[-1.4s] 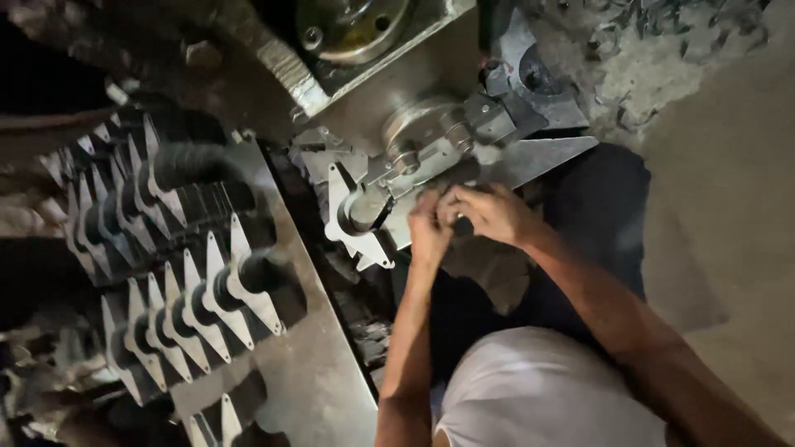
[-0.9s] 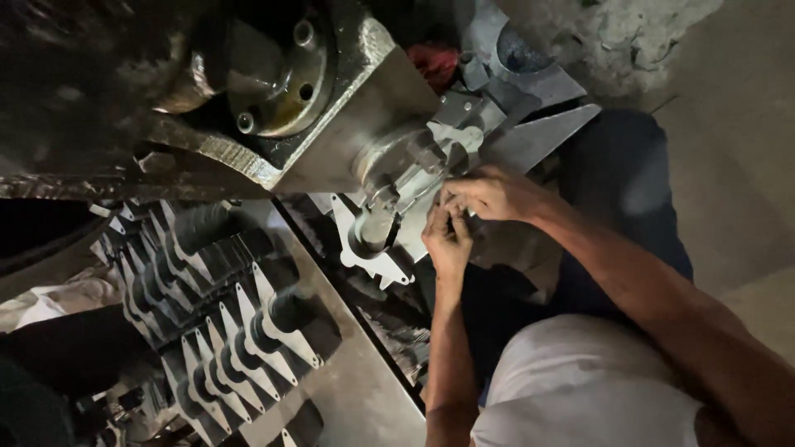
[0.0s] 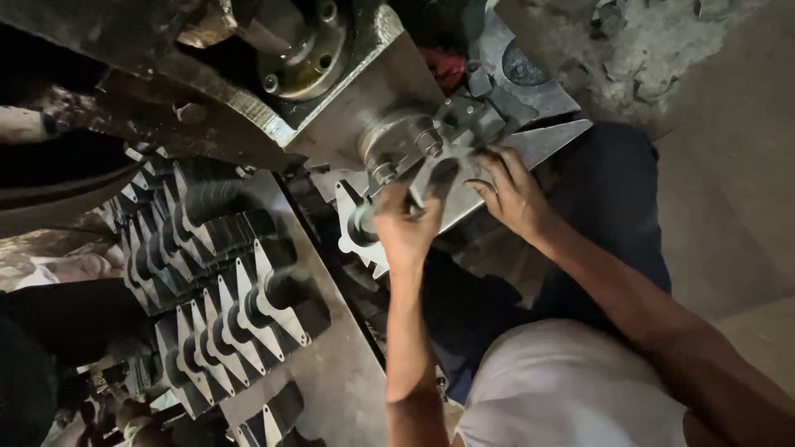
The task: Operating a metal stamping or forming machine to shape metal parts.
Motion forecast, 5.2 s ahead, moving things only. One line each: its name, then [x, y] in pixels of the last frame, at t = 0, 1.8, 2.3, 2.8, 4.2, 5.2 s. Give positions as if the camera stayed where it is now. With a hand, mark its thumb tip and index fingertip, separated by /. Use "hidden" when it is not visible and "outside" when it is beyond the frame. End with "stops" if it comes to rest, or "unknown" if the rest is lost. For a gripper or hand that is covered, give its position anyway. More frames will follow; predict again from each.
forked flat metal plate: [349, 236] [353, 253] [412, 202] [405, 205] [466, 167] [448, 152]
left hand: [431, 191]/[416, 186] [361, 231]/[358, 243] [413, 197]/[427, 211] [433, 216]/[438, 220] [456, 216]/[459, 211] [447, 176]/[442, 161]
right hand: [472, 183]/[477, 154] [577, 68]/[554, 87] [456, 198]/[461, 218] [452, 196]/[458, 218] [468, 203]/[453, 200] [466, 177]/[468, 154]

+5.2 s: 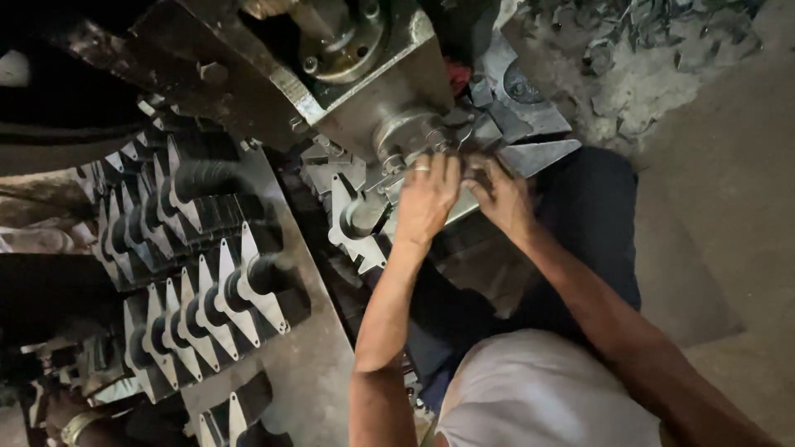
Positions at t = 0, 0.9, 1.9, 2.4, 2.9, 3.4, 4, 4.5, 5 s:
forked flat metal plate: [457, 149] [441, 175] [488, 159] hidden hidden hidden hidden hidden hidden
forked flat metal plate: [342, 226] [342, 226] [330, 224] [419, 228] [411, 195] [406, 196] [424, 180] [451, 186] [459, 170]
left hand: [450, 178]/[447, 163] [417, 204]/[414, 203] [327, 228]/[315, 252] [401, 224]/[404, 239] [406, 210]/[417, 218] [418, 216]/[422, 218] [412, 202]/[409, 188] [444, 216]/[444, 211] [443, 216]/[442, 215]
right hand: [468, 180]/[473, 158] [469, 170]/[474, 160] [505, 148]/[506, 148] [443, 242]/[440, 260] [445, 199]/[446, 222] [437, 194]/[440, 215] [468, 167]/[452, 160] [466, 200]/[451, 193] [462, 202]/[447, 197]

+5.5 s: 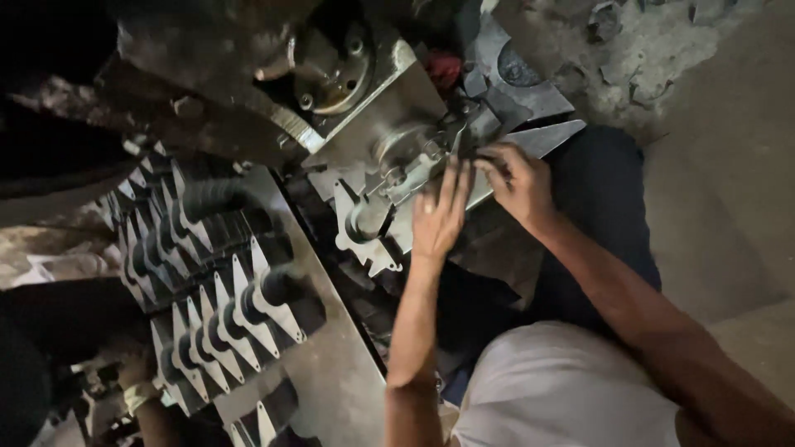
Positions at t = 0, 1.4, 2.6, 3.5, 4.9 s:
forked flat metal plate: [460, 149] [450, 165] hidden hidden hidden
forked flat metal plate: [349, 236] [349, 236] [355, 235] [413, 189] [451, 165]
left hand: [455, 193]/[460, 167] [424, 200]/[427, 197] [345, 238]/[345, 248] [422, 205]/[425, 209] [434, 213]/[436, 208]
right hand: [474, 172]/[480, 152] [486, 158]/[488, 159] [583, 78]/[567, 95] [452, 194]/[455, 212] [451, 197]/[441, 193]

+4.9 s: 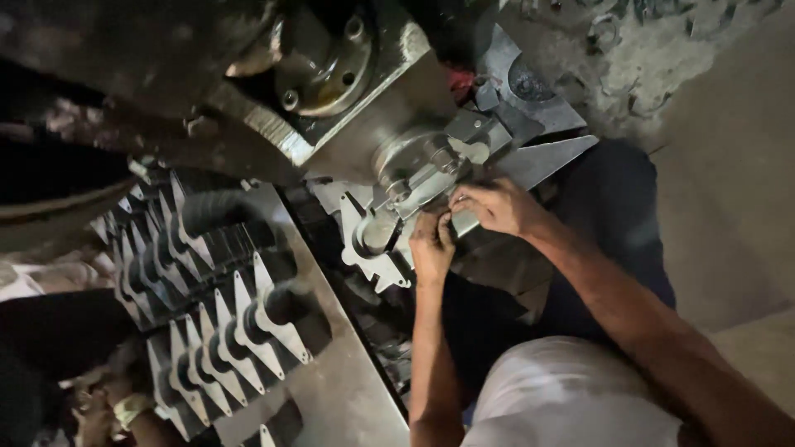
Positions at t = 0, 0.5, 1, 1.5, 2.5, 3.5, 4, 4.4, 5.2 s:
forked flat metal plate: [465, 168] [461, 170] [477, 141] [488, 186] [426, 152] [426, 153] [530, 84] hidden hidden
forked flat metal plate: [356, 250] [356, 250] [356, 250] [356, 250] [356, 250] [356, 250] [348, 234] [420, 206] [409, 196]
left hand: [444, 216]/[446, 211] [446, 218]/[443, 218] [459, 185]/[465, 154] [469, 210]/[460, 210] [423, 184]/[413, 184] [415, 184]/[405, 184] [341, 230]/[344, 238] [420, 194]/[427, 206] [427, 212]/[428, 214]
right hand: [464, 201]/[454, 197] [456, 208]/[450, 195] [496, 144]/[500, 136] [497, 135]/[499, 133] [487, 142]/[475, 127] [473, 142]/[472, 130] [553, 77]/[553, 87] [468, 212]/[465, 227] [452, 195]/[455, 209]

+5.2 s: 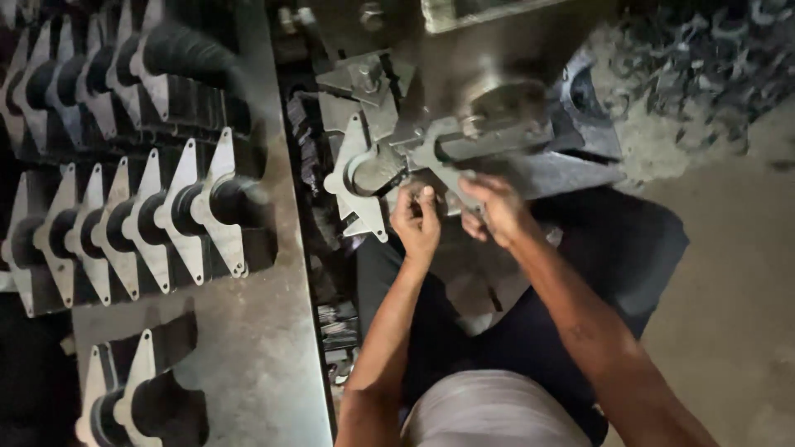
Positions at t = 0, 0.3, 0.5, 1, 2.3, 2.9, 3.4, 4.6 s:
forked flat metal plate: [434, 158] [464, 184] [460, 161] [492, 165] [460, 174] [478, 167] [466, 158] [458, 132]
left hand: [428, 188]/[427, 190] [443, 193]/[428, 170] [431, 178]/[431, 153] [441, 194]/[443, 189] [421, 208]/[417, 204] [425, 208]/[422, 208] [422, 210]/[419, 210] [417, 175]/[414, 166]
right hand: [463, 181]/[456, 196] [501, 174]/[468, 188] [501, 166]/[489, 154] [464, 202]/[457, 195] [447, 222]/[444, 210] [450, 195]/[443, 183] [452, 195]/[440, 177] [501, 162]/[500, 146]

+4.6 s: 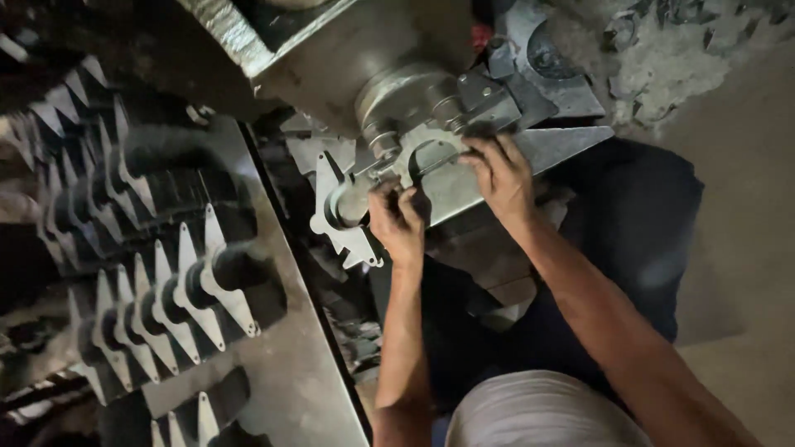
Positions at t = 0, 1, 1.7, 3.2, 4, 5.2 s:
forked flat metal plate: [327, 217] [327, 217] [388, 217] [423, 186] [411, 191] [403, 185]
left hand: [402, 189]/[396, 183] [367, 196]/[344, 186] [382, 222]/[381, 235] [408, 245]/[371, 229] [392, 244]/[382, 237] [393, 197]/[391, 186]
right hand: [475, 155]/[467, 141] [463, 147]/[478, 129] [485, 179]/[480, 202] [468, 192]/[473, 212] [448, 198]/[451, 217] [450, 204]/[440, 211]

